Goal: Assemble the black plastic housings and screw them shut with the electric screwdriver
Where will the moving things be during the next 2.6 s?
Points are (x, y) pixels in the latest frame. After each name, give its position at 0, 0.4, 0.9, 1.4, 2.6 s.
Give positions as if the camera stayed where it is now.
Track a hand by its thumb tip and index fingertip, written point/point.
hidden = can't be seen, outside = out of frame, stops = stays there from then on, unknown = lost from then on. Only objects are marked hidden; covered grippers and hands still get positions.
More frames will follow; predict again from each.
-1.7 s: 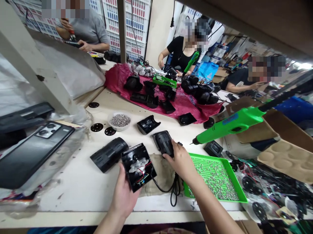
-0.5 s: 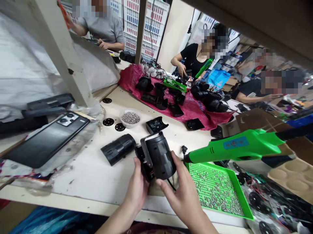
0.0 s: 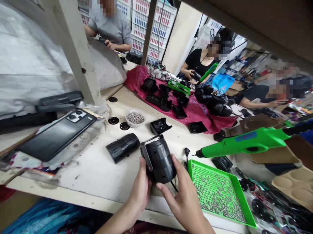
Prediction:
black curved housing cover: (161, 160) (158, 161) (162, 160) (160, 160) (152, 158)
left hand: (141, 156)/(157, 156) (140, 156)/(155, 154) (166, 165)/(156, 151) (167, 162)/(157, 153) (155, 160)/(151, 155)
right hand: (161, 182)/(174, 156) (159, 180)/(169, 157) (161, 181)/(171, 158) (157, 181)/(170, 158) (171, 174)/(169, 184)

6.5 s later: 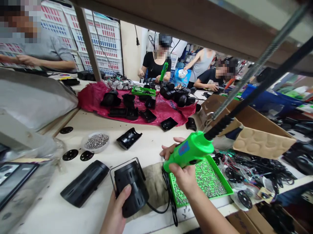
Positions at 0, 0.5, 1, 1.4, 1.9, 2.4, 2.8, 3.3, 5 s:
black housing half with wiring, bracket and power cord: (130, 190) (131, 191) (131, 190) (133, 192) (134, 190) (134, 188) (134, 191) (131, 191) (127, 184)
black curved housing cover: (132, 188) (132, 189) (133, 187) (135, 190) (136, 187) (137, 186) (136, 188) (132, 189) (129, 182)
green electric screwdriver: (187, 151) (204, 157) (189, 156) (193, 160) (213, 176) (200, 176) (160, 152) (225, 182) (210, 188)
left hand: (128, 182)/(126, 175) (133, 182)/(128, 173) (137, 181)/(130, 174) (137, 182)/(131, 174) (140, 182)/(135, 173) (140, 183)/(136, 171) (137, 179)/(133, 171) (131, 186)/(130, 174) (131, 179)/(127, 171)
right hand: (168, 165)/(175, 142) (185, 169)/(181, 141) (168, 168)/(163, 150) (173, 175)/(167, 153) (185, 212)/(169, 162) (141, 217)/(137, 154) (128, 178)/(127, 153) (212, 230)/(186, 164) (170, 204)/(161, 172)

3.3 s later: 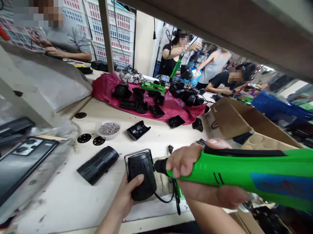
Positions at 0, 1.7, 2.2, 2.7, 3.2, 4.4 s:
black housing half with wiring, bracket and power cord: (140, 177) (137, 170) (142, 172) (140, 171) (143, 171) (144, 169)
black curved housing cover: (142, 175) (139, 168) (144, 169) (143, 168) (146, 169) (146, 167)
green electric screwdriver: (245, 174) (217, 171) (239, 211) (212, 214) (202, 197) (202, 183)
left hand: (143, 172)/(139, 162) (142, 165)/(137, 159) (148, 166)/(139, 158) (147, 166)/(141, 158) (149, 166)/(144, 160) (150, 167)/(146, 160)
right hand: (250, 200)/(220, 148) (191, 186)/(179, 159) (222, 197)/(215, 181) (190, 195)/(184, 186) (211, 228)/(165, 183) (191, 211)/(164, 170)

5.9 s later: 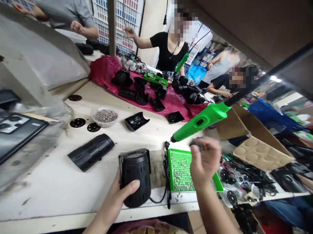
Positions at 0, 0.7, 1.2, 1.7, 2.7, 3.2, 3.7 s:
black housing half with wiring, bracket and power cord: (134, 180) (141, 173) (144, 174) (141, 173) (142, 171) (141, 170) (139, 171)
black curved housing cover: (136, 178) (143, 171) (147, 172) (143, 171) (145, 170) (143, 168) (141, 169)
green electric screwdriver: (201, 122) (201, 122) (201, 122) (201, 122) (291, 190) (239, 173) (192, 138)
left hand: (137, 175)/(134, 160) (148, 166)/(139, 157) (152, 167)/(139, 155) (147, 166)/(137, 157) (150, 165)/(142, 156) (147, 164)/(142, 157) (145, 164)/(141, 155)
right hand: (188, 146)/(193, 139) (164, 160)/(161, 162) (151, 163)/(148, 164) (189, 161)/(210, 158) (247, 200)/(220, 150) (198, 186)/(186, 144) (163, 149)/(156, 133)

